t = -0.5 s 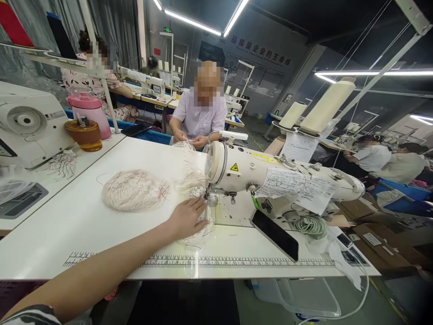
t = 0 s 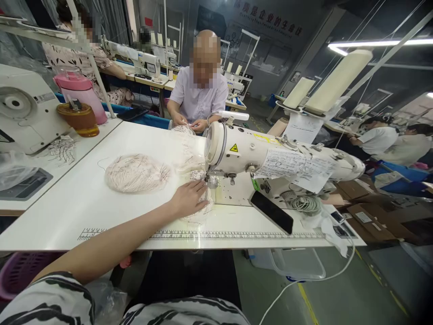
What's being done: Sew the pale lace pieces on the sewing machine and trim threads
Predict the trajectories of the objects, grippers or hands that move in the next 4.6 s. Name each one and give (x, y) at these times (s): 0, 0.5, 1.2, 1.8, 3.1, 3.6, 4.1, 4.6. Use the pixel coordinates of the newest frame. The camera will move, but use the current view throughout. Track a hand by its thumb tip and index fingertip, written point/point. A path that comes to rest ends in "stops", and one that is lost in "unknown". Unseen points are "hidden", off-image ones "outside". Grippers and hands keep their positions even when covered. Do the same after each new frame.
pale lace piece: (198, 200) (199, 196) (205, 186) (204, 189) stops
left hand: (208, 201)/(207, 186) (208, 199)/(203, 198) (196, 192)/(196, 193) (212, 199)/(207, 198) (208, 202)/(209, 187) (207, 205)/(209, 187) (206, 201)/(210, 186) (205, 194)/(211, 190)

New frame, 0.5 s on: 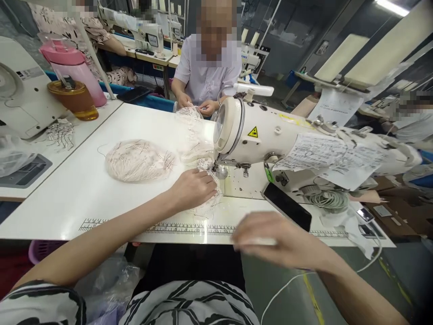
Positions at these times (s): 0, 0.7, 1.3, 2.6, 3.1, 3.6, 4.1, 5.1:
pale lace piece: (206, 188) (213, 176) (212, 179) (213, 183) (213, 183) (214, 184) (214, 180) (211, 179)
left hand: (216, 192)/(211, 190) (204, 184)/(203, 184) (221, 191)/(215, 190) (216, 194)/(218, 177) (215, 196)/(217, 177) (214, 193)/(218, 176) (213, 185)/(220, 180) (199, 182)/(213, 176)

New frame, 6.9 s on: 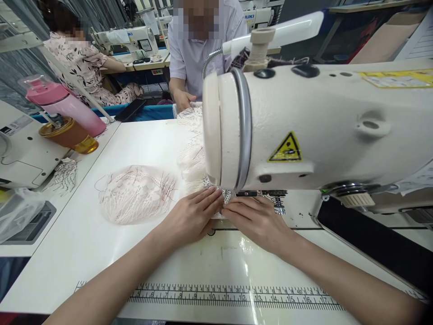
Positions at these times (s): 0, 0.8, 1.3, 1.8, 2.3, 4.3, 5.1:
left hand: (215, 214)/(225, 199) (224, 215)/(227, 197) (228, 212)/(229, 197) (221, 211)/(228, 204) (215, 207)/(223, 200) (225, 214)/(231, 196) (224, 216)/(231, 197)
right hand: (237, 210)/(225, 211) (244, 207)/(230, 210) (243, 206)/(229, 202) (252, 204)/(232, 201) (238, 207)/(229, 210) (244, 192)/(235, 200) (237, 209)/(231, 198)

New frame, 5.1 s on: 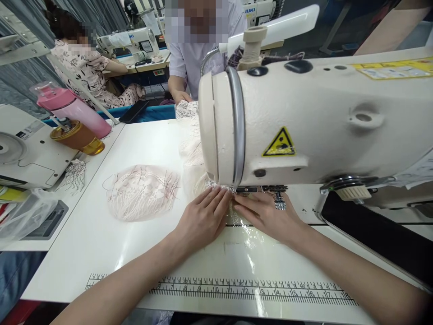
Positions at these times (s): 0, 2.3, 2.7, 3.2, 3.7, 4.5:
pale lace piece: (211, 190) (200, 174) stops
pale lace piece: (143, 192) (208, 232) (227, 240) (221, 220) (220, 216) (224, 215)
left hand: (226, 212)/(232, 194) (190, 228)/(197, 236) (239, 243)/(238, 226) (230, 211)/(234, 194) (228, 209)/(233, 195) (230, 215)/(234, 198)
right hand: (239, 205)/(233, 195) (244, 192)/(241, 189) (250, 205)/(236, 206) (251, 201)/(236, 200) (247, 201)/(238, 205) unknown

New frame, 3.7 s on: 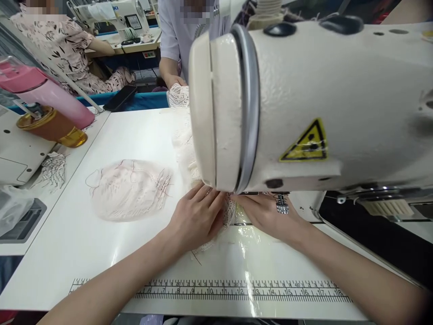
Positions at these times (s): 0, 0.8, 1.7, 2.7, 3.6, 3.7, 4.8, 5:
pale lace piece: (215, 217) (217, 214) (216, 206) (219, 204) (222, 203) (220, 203) (218, 197) (218, 195)
left hand: (224, 208)/(229, 193) (226, 215)/(231, 197) (208, 199)/(218, 201) (212, 209)/(229, 195) (219, 214)/(231, 197) (214, 215)/(229, 198) (220, 212)/(223, 191) (220, 214)/(225, 192)

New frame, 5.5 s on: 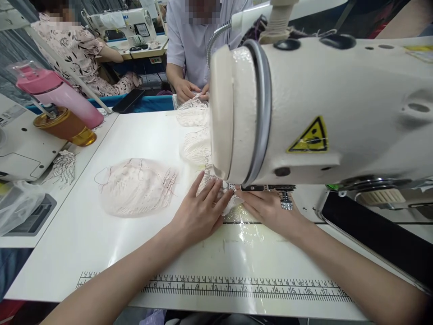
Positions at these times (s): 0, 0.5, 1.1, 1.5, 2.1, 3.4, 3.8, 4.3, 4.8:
left hand: (225, 210)/(232, 190) (220, 206)/(231, 195) (217, 208)/(222, 210) (221, 212)/(212, 219) (222, 219)/(212, 229) (217, 214)/(231, 191) (220, 216)/(230, 191) (223, 217)/(231, 190) (224, 212)/(235, 203)
right hand: (245, 199)/(234, 191) (246, 200)/(231, 193) (233, 211)/(235, 212) (234, 217)/(231, 219) (232, 222)/(230, 226) (236, 215)/(229, 222) (241, 212)/(232, 218) (251, 202)/(244, 211) (248, 200)/(244, 206)

